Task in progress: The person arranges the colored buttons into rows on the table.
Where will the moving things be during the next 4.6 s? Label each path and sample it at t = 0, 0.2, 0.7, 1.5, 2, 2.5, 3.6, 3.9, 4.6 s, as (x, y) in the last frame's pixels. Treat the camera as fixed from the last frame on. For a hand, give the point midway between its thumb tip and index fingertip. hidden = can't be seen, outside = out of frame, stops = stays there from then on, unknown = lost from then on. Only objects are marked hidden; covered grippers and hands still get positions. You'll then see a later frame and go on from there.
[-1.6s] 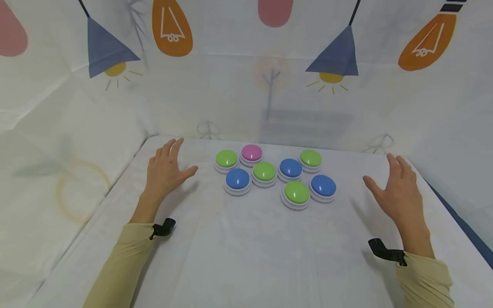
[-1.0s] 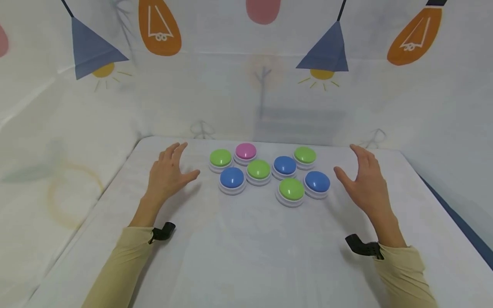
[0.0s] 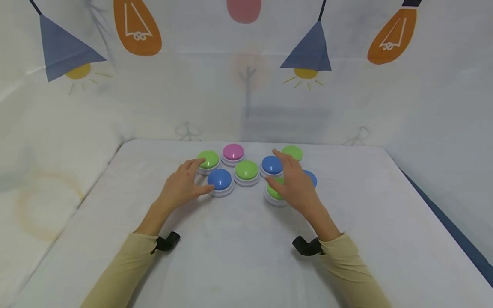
blue button with white base: (220, 181) (220, 181) (220, 181) (217, 181) (215, 182) (207, 184) (200, 185) stops
left hand: (207, 174) (211, 176) (212, 179) (215, 182) (214, 182) (206, 184) (196, 185) (196, 185) (200, 180)
right hand: (271, 166) (256, 168) (223, 176) (223, 182) (221, 183) (213, 184) (205, 191) (205, 192) (210, 183)

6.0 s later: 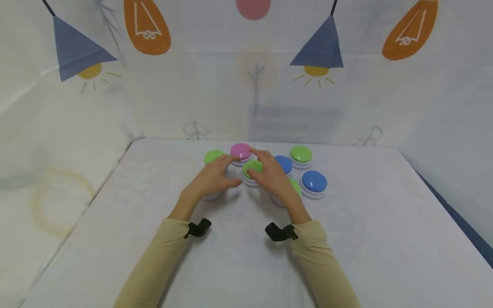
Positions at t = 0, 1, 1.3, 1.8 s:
left hand: (241, 171) (251, 170) stops
right hand: (248, 160) (258, 165) (259, 170) (257, 172)

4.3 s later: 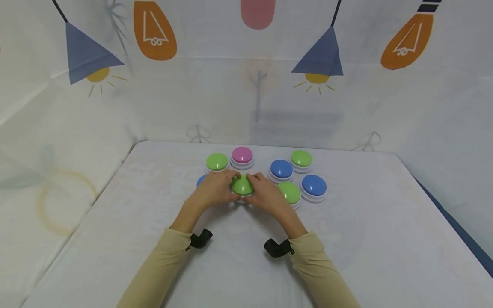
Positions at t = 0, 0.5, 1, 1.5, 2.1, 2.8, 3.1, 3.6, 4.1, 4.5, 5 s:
left hand: (240, 189) (240, 192) (241, 193) (241, 192) (246, 189) (264, 182) (273, 184) (281, 187) (287, 192) stops
right hand: (245, 188) (244, 191) (244, 191) (244, 191) (247, 188) (262, 176) (270, 176) (280, 184) (289, 189) (290, 196) (287, 196)

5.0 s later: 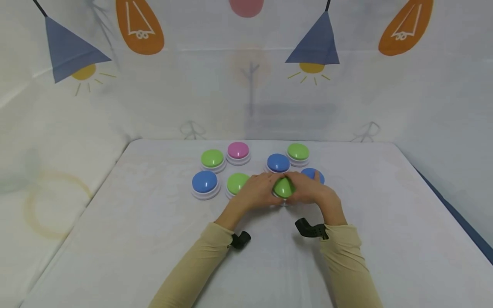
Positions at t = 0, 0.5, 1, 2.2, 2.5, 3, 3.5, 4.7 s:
right hand: (284, 191) (284, 191) (283, 191) (279, 188) (279, 187) (279, 187) (278, 187) (286, 168)

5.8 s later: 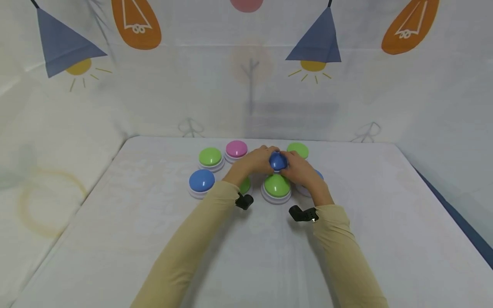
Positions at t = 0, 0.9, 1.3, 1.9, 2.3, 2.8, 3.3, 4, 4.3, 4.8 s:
blue button with white base: (278, 162) (278, 162) (278, 162) (277, 162) (277, 162) (278, 160) (283, 158) (302, 167) (311, 173) (321, 190)
left hand: (278, 161) (280, 161) (279, 162) (279, 163) (278, 163) (279, 161) (285, 159) (303, 167) (311, 173) (323, 190)

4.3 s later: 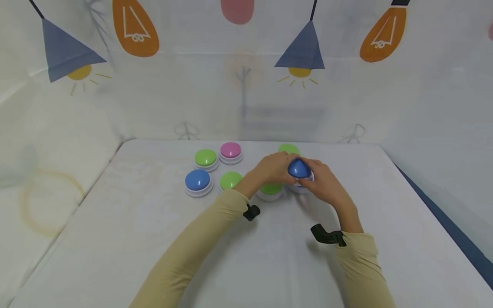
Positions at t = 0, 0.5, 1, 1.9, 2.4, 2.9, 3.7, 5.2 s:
blue button with white base: (300, 170) (309, 186) (312, 201) (313, 196) (313, 190) (312, 187) stops
blue button with white base: (300, 178) (300, 178) (300, 178) (299, 172) (297, 166) stops
left hand: (300, 170) (311, 186) (313, 202) (313, 195) (312, 189) (311, 187) (309, 186) (249, 156)
right hand: (302, 170) (313, 186) (316, 202) (316, 196) (315, 189) (315, 188) (313, 186) (272, 170)

